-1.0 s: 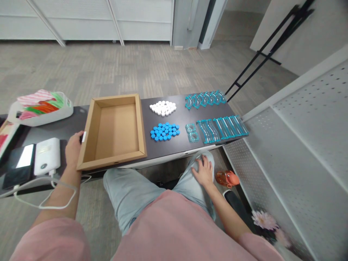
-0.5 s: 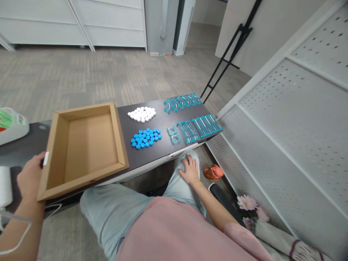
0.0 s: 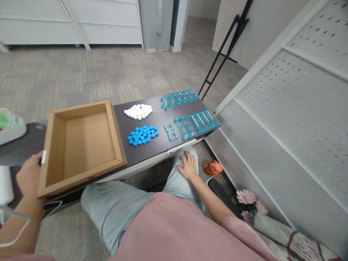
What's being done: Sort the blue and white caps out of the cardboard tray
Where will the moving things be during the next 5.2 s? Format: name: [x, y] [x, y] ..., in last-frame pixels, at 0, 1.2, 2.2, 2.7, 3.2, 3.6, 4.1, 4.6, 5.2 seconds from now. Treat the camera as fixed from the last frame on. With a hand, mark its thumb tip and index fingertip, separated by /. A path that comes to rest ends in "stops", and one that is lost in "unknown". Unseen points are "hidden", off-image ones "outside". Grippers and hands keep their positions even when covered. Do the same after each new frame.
right hand: [179, 167]/[177, 158] [179, 167]/[178, 158] [158, 161]/[151, 154] [141, 142]/[145, 126] [146, 141]/[145, 133] [147, 139]/[145, 134] [147, 138]/[146, 133] [147, 136]/[146, 131] [146, 135]/[145, 130]

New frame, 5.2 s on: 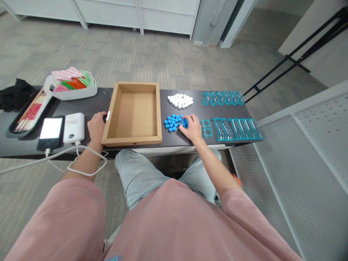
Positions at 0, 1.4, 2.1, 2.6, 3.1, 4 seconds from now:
right hand: [181, 124]/[180, 119] [176, 125]/[180, 114] [166, 129]/[168, 119] [172, 127]/[174, 125] [174, 126]/[175, 126] [171, 117]/[173, 118]

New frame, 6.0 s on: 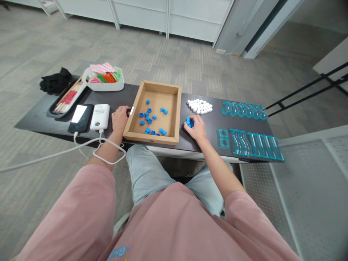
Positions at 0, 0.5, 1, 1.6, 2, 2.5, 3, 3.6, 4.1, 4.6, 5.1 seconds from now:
bunch of blue caps: [190, 123] [153, 121] [150, 120] stops
bunch of white caps: [200, 107] [200, 107] [200, 107] [199, 106] [190, 116] [190, 119] [193, 117] [160, 114] [197, 106] [183, 117] [187, 119]
right hand: [185, 123]/[187, 121] [156, 118]/[155, 110] [194, 116]/[194, 109] [188, 113]/[191, 105] [184, 121]/[188, 111] [186, 122]/[187, 116] [189, 120]/[190, 114] [158, 118]/[158, 107] [191, 122]/[194, 114] [180, 121]/[179, 112] [185, 118]/[183, 115]

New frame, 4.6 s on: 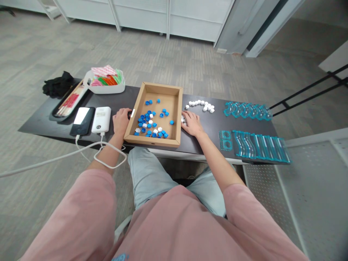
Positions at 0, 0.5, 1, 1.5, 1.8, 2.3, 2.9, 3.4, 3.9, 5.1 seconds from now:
bunch of white caps: [184, 119] [189, 120] [186, 109] [201, 105] [201, 105] [201, 105] [201, 105] [201, 105] [201, 106] [159, 119]
right hand: [181, 123]/[180, 113] [186, 120]/[185, 117] [182, 111]/[181, 107] [181, 118]/[178, 113] [190, 130]/[190, 126] [191, 128]/[188, 128] [180, 123]/[178, 127] [194, 110]/[199, 102] [200, 110]/[202, 107] [165, 113]/[162, 111]

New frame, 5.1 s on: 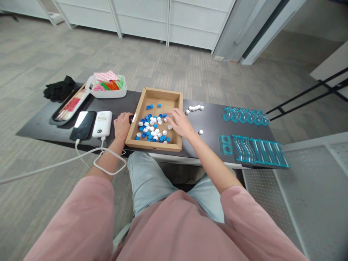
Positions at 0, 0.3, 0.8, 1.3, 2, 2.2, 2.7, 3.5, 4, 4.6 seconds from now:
bunch of white caps: [160, 123] [194, 108] [194, 108] [194, 108] [194, 108] [194, 108] [188, 113] [160, 112] [156, 127] [153, 125]
right hand: [166, 118]/[163, 115] [195, 129]/[195, 125] [173, 123]/[170, 118] [151, 132]/[151, 118] [166, 115]/[163, 108] [186, 110]/[192, 99] [184, 116]/[184, 111] [157, 112]/[156, 109] [161, 122]/[159, 121] [155, 127]/[151, 124]

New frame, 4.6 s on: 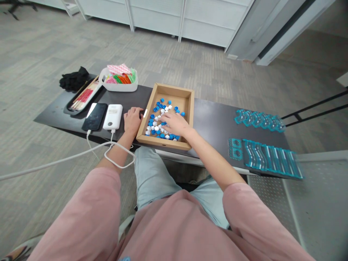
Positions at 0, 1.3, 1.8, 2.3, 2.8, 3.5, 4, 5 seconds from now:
bunch of blue caps: [163, 122] [172, 129] stops
bunch of white caps: [162, 123] [173, 131] stops
teal square ring tile: [236, 144] [236, 144] [236, 144] [236, 144] [236, 144] [236, 144] [222, 140] [164, 101]
teal square ring tile: [237, 154] [237, 154] [237, 154] [237, 154] [237, 154] [237, 154] [224, 146] [195, 141]
left hand: [140, 115]/[143, 111] [141, 114]/[141, 111] [147, 117]/[147, 115] [148, 122]/[150, 116] [148, 122]/[149, 117] [144, 117]/[145, 115] [139, 117]/[137, 112] [141, 118]/[141, 111]
right hand: [164, 124]/[160, 121] [201, 153]/[195, 142] [211, 171]/[205, 159] [206, 178]/[201, 165] [205, 177]/[198, 163] [227, 163]/[225, 150] [221, 146]/[219, 140] [173, 107]/[169, 102]

